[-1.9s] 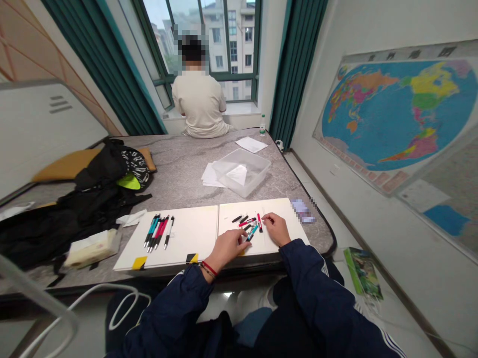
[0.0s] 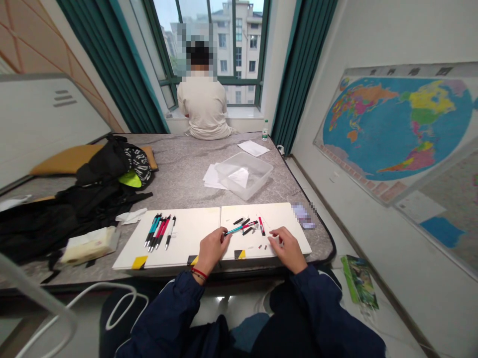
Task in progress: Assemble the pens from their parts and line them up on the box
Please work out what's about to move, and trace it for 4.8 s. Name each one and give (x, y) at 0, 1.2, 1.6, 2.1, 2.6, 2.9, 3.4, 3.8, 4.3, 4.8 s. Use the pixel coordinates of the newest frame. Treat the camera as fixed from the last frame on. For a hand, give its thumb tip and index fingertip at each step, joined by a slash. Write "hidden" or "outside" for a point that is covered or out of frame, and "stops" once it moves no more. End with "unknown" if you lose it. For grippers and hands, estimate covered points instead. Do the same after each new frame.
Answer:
teal pen barrel: (235, 230) (222, 220) stops
left hand: (229, 234)/(227, 233) (218, 228)/(217, 227) (219, 228)/(217, 228) (218, 228)/(217, 228) (218, 229)/(217, 228) (218, 228)/(217, 228) stops
right hand: (271, 237)/(268, 234) (249, 215)/(245, 216) (244, 215)/(240, 217) (245, 217)/(242, 218) (244, 218)/(241, 217) (246, 213)/(242, 214) (243, 217)/(241, 217) (243, 218)/(241, 219) (244, 220)/(240, 219) (236, 216)/(232, 215)

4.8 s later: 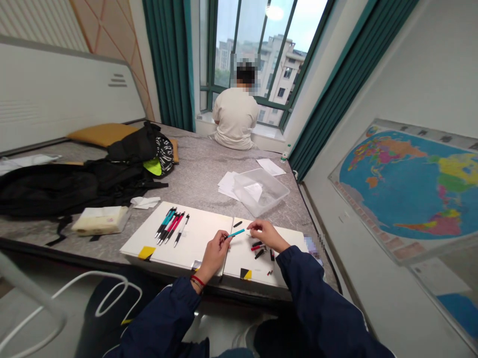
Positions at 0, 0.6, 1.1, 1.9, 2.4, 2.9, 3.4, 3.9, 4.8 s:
teal pen barrel: (236, 234) (221, 224) (214, 221) (215, 222) (226, 226) (228, 229) (231, 231) (232, 232) (229, 230)
left hand: (231, 238)/(230, 239) (218, 231)/(217, 233) (213, 230)/(213, 231) (213, 230)/(213, 231) (223, 234)/(221, 234) stops
right hand: (251, 232)/(247, 230) (232, 218)/(231, 218) (233, 220)/(231, 222) (243, 225)/(242, 226) (250, 230)/(250, 232) (254, 224)/(255, 224) (243, 225)/(244, 228) (240, 226)/(241, 229) (276, 227)/(273, 237)

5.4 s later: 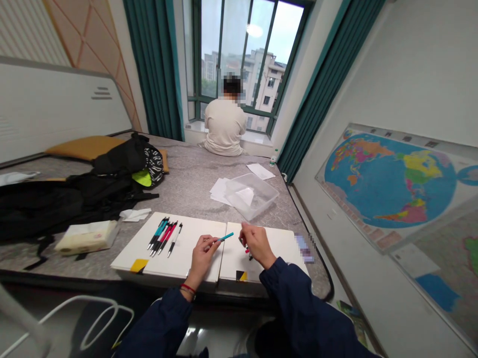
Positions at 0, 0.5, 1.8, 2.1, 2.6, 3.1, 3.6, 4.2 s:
left hand: (220, 244)/(220, 241) (223, 247)/(224, 244) (226, 250)/(226, 248) (224, 248)/(220, 235) (228, 251)/(228, 247) (227, 251)/(229, 252) (228, 252)/(228, 249) (228, 252)/(227, 243)
right hand: (245, 224)/(242, 239) (231, 236)/(231, 239) (232, 242)/(228, 235) (235, 231)/(233, 225) (236, 234)/(236, 229) stops

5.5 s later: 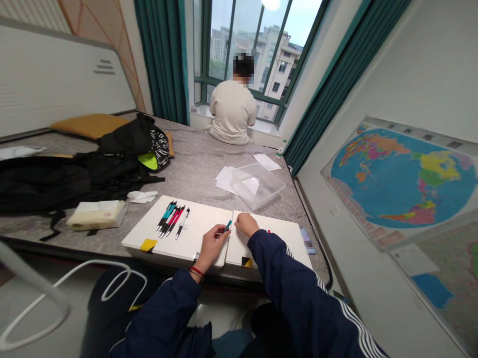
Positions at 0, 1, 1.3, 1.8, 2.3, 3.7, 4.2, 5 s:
teal pen barrel: (227, 226) (234, 229) (233, 230) (234, 232) (233, 239) (234, 230) (234, 229) (231, 226)
thin pen ink refill: hidden hidden hidden hidden hidden (246, 226) (241, 222) (232, 216)
left hand: (229, 232)/(228, 230) (233, 235)/(233, 233) (234, 236)/(233, 233) (234, 237)/(233, 235) (234, 239)/(236, 236) (236, 238)/(235, 235) (236, 237)/(235, 234) (234, 236)/(232, 232)
right hand: (236, 224)/(238, 224) (251, 213)/(255, 218) (274, 226)/(277, 229) (278, 235)/(278, 234) (274, 233)/(274, 230) (254, 219)/(247, 223) (239, 232)/(242, 218) (261, 223)/(257, 221)

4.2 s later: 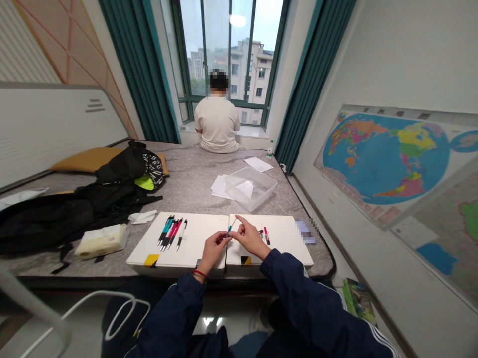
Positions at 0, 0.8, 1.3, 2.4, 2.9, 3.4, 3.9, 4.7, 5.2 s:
black pen grip section: (244, 231) (244, 231) (244, 231) (244, 231) (244, 231) (244, 231) (244, 231) (239, 218) (236, 208)
right hand: (231, 232)/(234, 219) (253, 220)/(249, 219) (231, 219)/(230, 219) (255, 223)/(251, 223) (247, 225)/(246, 224) (246, 223)/(246, 221) (257, 228)/(252, 225) (243, 232)/(243, 233) (237, 209)/(236, 207)

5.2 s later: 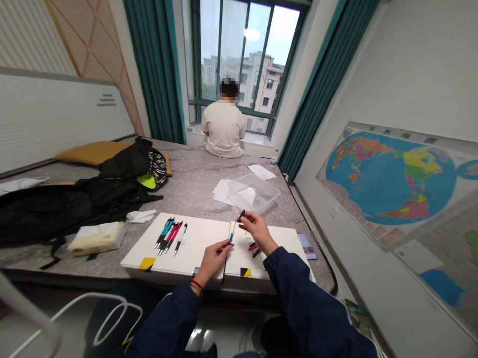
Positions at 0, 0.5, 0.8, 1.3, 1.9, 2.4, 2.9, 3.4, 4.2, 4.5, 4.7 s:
teal pen barrel: (231, 237) (230, 237) (219, 241) (214, 244) (213, 244) (216, 244) (218, 248) stops
black pen grip section: (240, 216) (268, 220) (263, 228) (225, 241) (226, 243) (228, 244) hidden hidden (230, 246) stops
thin pen ink refill: (234, 227) (232, 226) (210, 233) (208, 239) (208, 238) hidden hidden hidden hidden hidden hidden
right hand: (242, 217)/(241, 214) (268, 221)/(271, 213) (264, 225)/(266, 225) (228, 243)/(230, 244) (249, 230)/(247, 231) (241, 226)/(240, 224) (231, 240)/(229, 238) (234, 244)/(232, 240) (277, 262)/(272, 264) (268, 256)/(264, 257) (235, 251)/(236, 237)

